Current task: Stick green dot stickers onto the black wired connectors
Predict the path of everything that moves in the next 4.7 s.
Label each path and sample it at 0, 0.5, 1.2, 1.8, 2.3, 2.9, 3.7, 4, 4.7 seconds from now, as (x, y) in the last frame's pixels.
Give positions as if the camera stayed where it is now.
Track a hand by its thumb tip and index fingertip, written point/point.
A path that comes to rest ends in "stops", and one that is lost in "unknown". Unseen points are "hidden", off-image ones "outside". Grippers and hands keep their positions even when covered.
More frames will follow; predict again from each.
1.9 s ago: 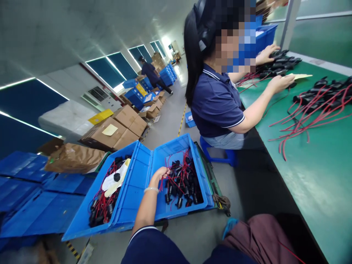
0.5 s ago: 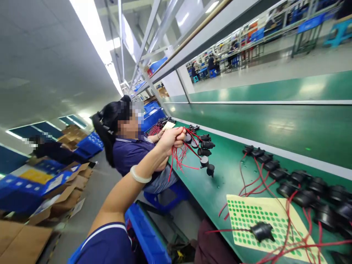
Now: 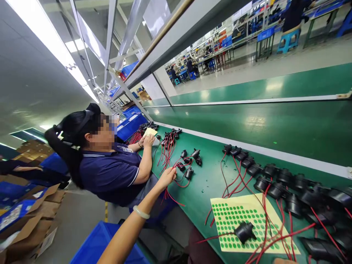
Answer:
bunch of black connectors with red wires: (185, 161) (180, 166) stops
black wired connector: (189, 174) (191, 174) (191, 174) (191, 174) (191, 174) (193, 188) (210, 237) (209, 238) (205, 242)
left hand: (181, 169)/(181, 171) (184, 185)/(180, 176) (215, 209)/(215, 198) (215, 215)/(215, 198) (205, 198)/(201, 184) (200, 190)/(197, 181) (217, 246)/(217, 227) (215, 246)/(216, 227) (214, 251)/(213, 229)

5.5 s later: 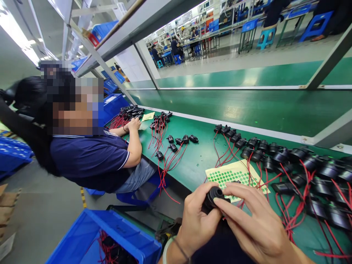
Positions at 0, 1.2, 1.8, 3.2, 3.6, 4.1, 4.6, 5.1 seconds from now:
black wired connector: (214, 199) (215, 204) (217, 208) (222, 215) (222, 214) (224, 211) (222, 211) (224, 214)
green dot sticker: hidden (219, 204) (221, 209) (229, 223) (229, 220) (228, 218) stops
left hand: (216, 204)/(221, 188) (232, 213)/(227, 196) (227, 217)/(228, 197) (234, 221)/(232, 206) (228, 220)/(230, 205) (222, 214)/(228, 203) (227, 218)/(228, 202) (245, 232)/(236, 209)
right hand: (235, 208)/(216, 203) (233, 212)/(227, 197) (237, 221)/(219, 212) (235, 212)/(226, 202) (251, 234)/(234, 230) (245, 231)/(229, 222) (251, 233)/(235, 226) (254, 233)/(240, 230)

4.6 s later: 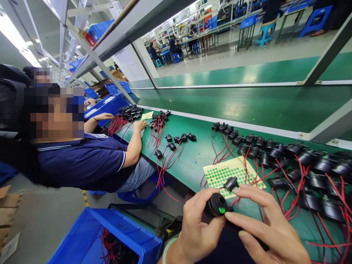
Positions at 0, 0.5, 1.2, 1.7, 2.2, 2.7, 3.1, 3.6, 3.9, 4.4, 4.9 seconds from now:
black wired connector: (217, 205) (218, 208) (219, 210) (218, 209) (219, 209) (218, 207) (217, 206) (209, 200) (220, 204) (227, 201) (227, 198)
green dot sticker: (222, 210) (221, 211) (223, 215) (224, 214) (224, 213) (222, 210) (215, 205) (207, 199) (219, 199) (223, 198) (228, 197)
left hand: (222, 212)/(223, 196) (238, 225)/(230, 203) (235, 222)/(228, 203) (226, 220)/(229, 203) (233, 219)/(227, 202) (227, 219)/(226, 197) (225, 217)/(226, 197) (225, 211)/(220, 191) (237, 218)/(220, 182) (230, 212)/(233, 197) (230, 207)/(229, 195)
right hand: (243, 226)/(228, 218) (246, 225)/(233, 222) (243, 216)/(234, 213) (235, 229)/(222, 217) (241, 216)/(236, 199) (228, 213)/(224, 198) (232, 216)/(221, 214) (225, 211)/(222, 189) (224, 216)/(219, 202) (230, 218)/(223, 203) (228, 213)/(222, 197)

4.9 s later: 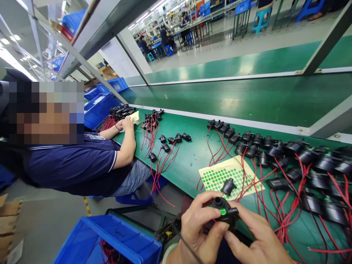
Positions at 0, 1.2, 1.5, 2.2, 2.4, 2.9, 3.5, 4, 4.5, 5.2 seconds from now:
black wired connector: (223, 213) (259, 200) hidden hidden hidden hidden hidden hidden hidden hidden
black wired connector: (186, 136) (186, 136) (186, 136) (186, 136) (186, 136) (186, 136) (186, 136) (186, 136) (188, 126) (211, 187)
yellow sheet of green dot stickers: (229, 178) (229, 178) (229, 178) (228, 180) (221, 179) (224, 181) stops
green dot sticker: (223, 212) (259, 189) hidden hidden hidden hidden hidden hidden hidden hidden
left hand: (225, 226)/(224, 215) (205, 205)/(203, 188) (204, 177)/(200, 167) (208, 176)/(209, 180) (208, 176)/(211, 179) (209, 174)/(211, 178) (208, 173)/(212, 175) (187, 143)/(185, 135) (191, 130)/(189, 125) (212, 188)/(211, 177)
right hand: (225, 227)/(217, 210) (261, 212)/(250, 200) unknown

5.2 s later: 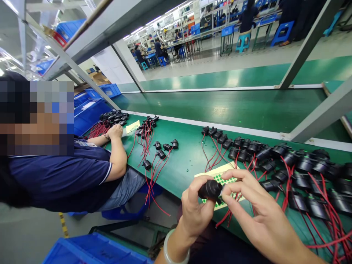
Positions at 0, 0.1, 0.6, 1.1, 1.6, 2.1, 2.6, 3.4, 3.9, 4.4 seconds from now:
black wired connector: (210, 191) (210, 193) (208, 194) (208, 197) (208, 199) (213, 200) (216, 201) (213, 208) (216, 210) (216, 211)
green dot sticker: hidden hidden hidden (215, 199) (216, 200) (218, 201) (219, 202) (216, 210) hidden hidden
left hand: (210, 192)/(209, 181) (210, 194)/(209, 183) (210, 196)/(205, 185) (208, 197)/(206, 187) (209, 199)/(204, 189) (214, 201)/(210, 190) (214, 200)/(214, 190) (212, 214)/(217, 198) (213, 213)/(218, 197) (213, 214)/(218, 200)
right hand: (227, 194)/(224, 200) (224, 196)/(221, 202) (222, 199)/(216, 199) (223, 200)/(219, 203) (225, 212)/(212, 204) (225, 204)/(227, 203) (222, 205)/(220, 196) (230, 214)/(219, 215) (235, 222)/(221, 217) (231, 221)/(218, 218)

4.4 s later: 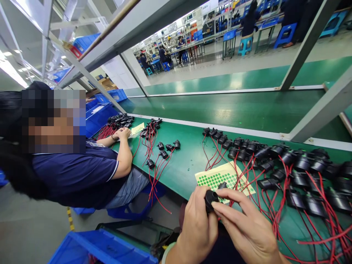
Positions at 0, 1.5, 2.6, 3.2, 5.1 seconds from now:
black wired connector: (211, 201) (213, 206) (223, 222) (222, 224) (311, 160)
green dot sticker: hidden (215, 208) (224, 211) (221, 215) hidden
left hand: (210, 206)/(214, 192) (215, 215)/(218, 193) (236, 263)/(220, 213) outside/(217, 216) (194, 190)/(192, 182)
right hand: (225, 211)/(213, 206) (218, 209)/(214, 198) (230, 228)/(219, 200) (236, 231)/(220, 212) (300, 161)/(307, 152)

